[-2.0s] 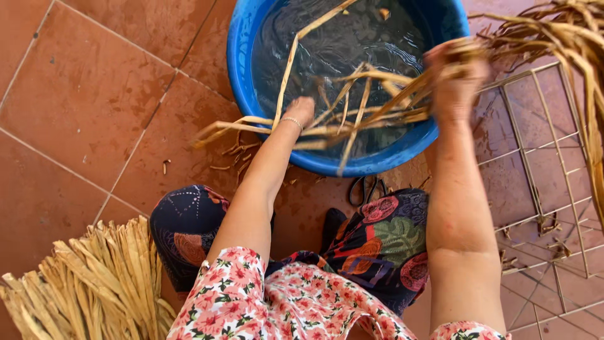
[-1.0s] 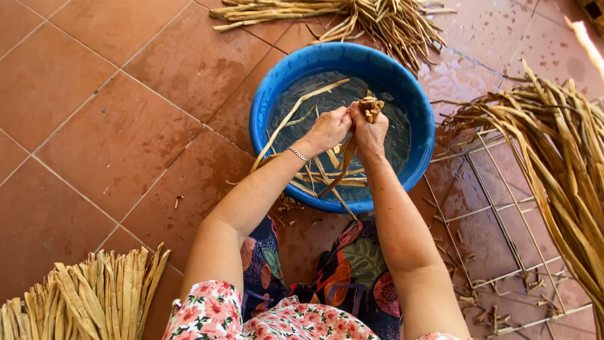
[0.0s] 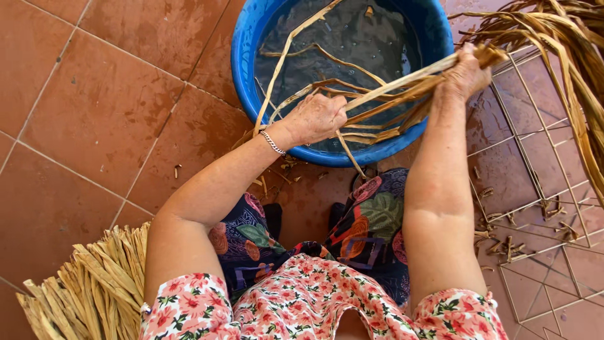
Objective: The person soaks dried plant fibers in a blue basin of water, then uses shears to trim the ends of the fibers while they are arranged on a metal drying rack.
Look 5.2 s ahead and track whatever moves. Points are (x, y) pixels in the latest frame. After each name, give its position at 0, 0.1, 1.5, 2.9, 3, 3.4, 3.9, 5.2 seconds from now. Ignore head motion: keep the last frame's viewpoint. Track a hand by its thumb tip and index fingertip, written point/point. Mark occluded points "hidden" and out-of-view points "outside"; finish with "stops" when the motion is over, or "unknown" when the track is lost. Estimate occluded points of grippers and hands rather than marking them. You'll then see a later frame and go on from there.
bundle of long plant fibers: (396, 99) (401, 103) (376, 105) (366, 80) (367, 77) (356, 76) (370, 76) (414, 108)
left hand: (343, 111)/(335, 114) (339, 119)/(332, 121) (307, 49)/(312, 56) (371, 33)/(370, 23) (370, 32)/(366, 25) (360, 37)/(362, 34) (365, 66)/(359, 63) (286, 122)/(280, 119)
right hand: (472, 35)/(480, 36) (482, 42)/(488, 41) (382, 47)/(385, 49) (380, 31)/(376, 31) (378, 30)/(374, 27) (371, 26)/(364, 23) (406, 12)/(402, 17) (528, 84)/(525, 84)

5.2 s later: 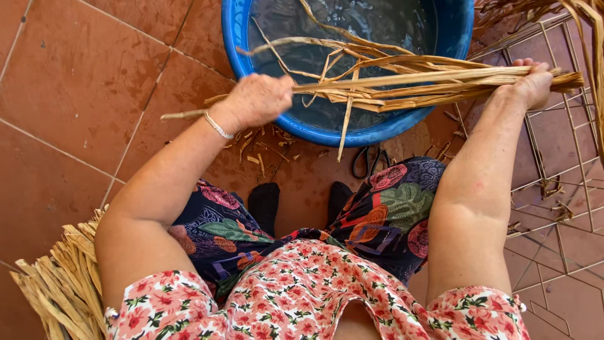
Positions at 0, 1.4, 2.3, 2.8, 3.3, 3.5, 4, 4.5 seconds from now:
bundle of long plant fibers: (425, 83) (409, 91) (427, 76) (451, 51) (472, 53) (443, 55) (513, 2) (573, 58)
left hand: (284, 96)/(277, 93) (288, 87)/(295, 56) (322, 127)/(334, 93) (343, 88)/(350, 73) (301, 68)/(296, 69) (337, 100)/(331, 84) (361, 73)/outside (423, 115)/(420, 102)
right hand: (550, 57)/(546, 58) (520, 33)/(530, 30) (540, 5)/(563, 8) (598, 3)/outside outside (525, 12)/(526, 13) outside outside

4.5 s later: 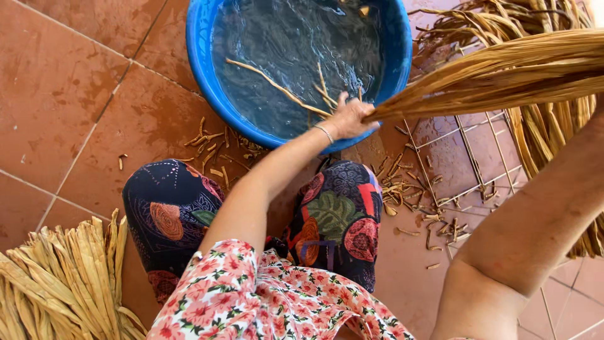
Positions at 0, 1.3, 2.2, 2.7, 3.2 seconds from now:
bundle of long plant fibers: (491, 77) (545, 163) hidden hidden hidden
right hand: outside/(595, 28) outside unknown

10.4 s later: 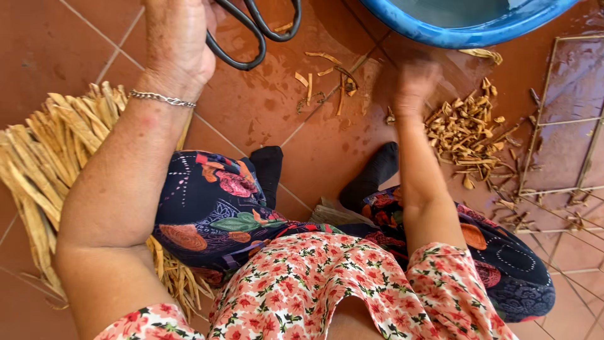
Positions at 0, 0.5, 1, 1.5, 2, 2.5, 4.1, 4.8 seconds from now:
black-handled metal shears: hidden hidden outside outside outside outside outside (372, 20)
pile of fiber trimmings: (464, 130) (464, 130) (477, 149) (461, 140) (468, 170) (449, 178) (511, 230) (526, 212)
right hand: (399, 66)/(402, 48) (288, 89)/(287, 54) (445, 90)/(451, 79) (282, 105)/(285, 68) (469, 112)/(494, 108) unknown

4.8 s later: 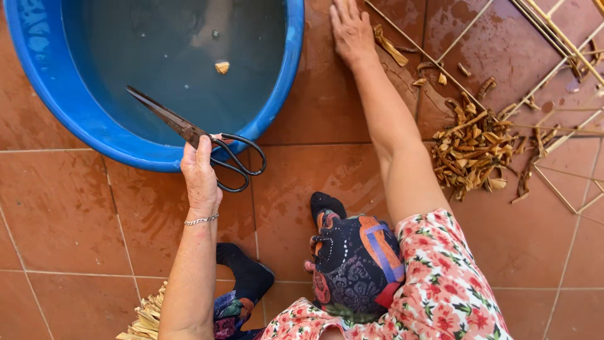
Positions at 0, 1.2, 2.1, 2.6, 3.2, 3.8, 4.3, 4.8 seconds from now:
black-handled metal shears: (203, 142) (198, 116) (203, 122) (200, 124) (205, 122) (228, 124) (149, 139) (96, 156)
blue plastic basin: (156, 55) (156, 55) (156, 55) (156, 55) (156, 55) outside (140, 16) (126, 50)
left hand: (205, 137)/(214, 135) (195, 109)/(207, 108) (204, 115)/(209, 115) (203, 116)/(207, 117) (204, 115)/(213, 114) (230, 119)/(234, 116) (146, 131)/(153, 129) (88, 144)/(94, 146)

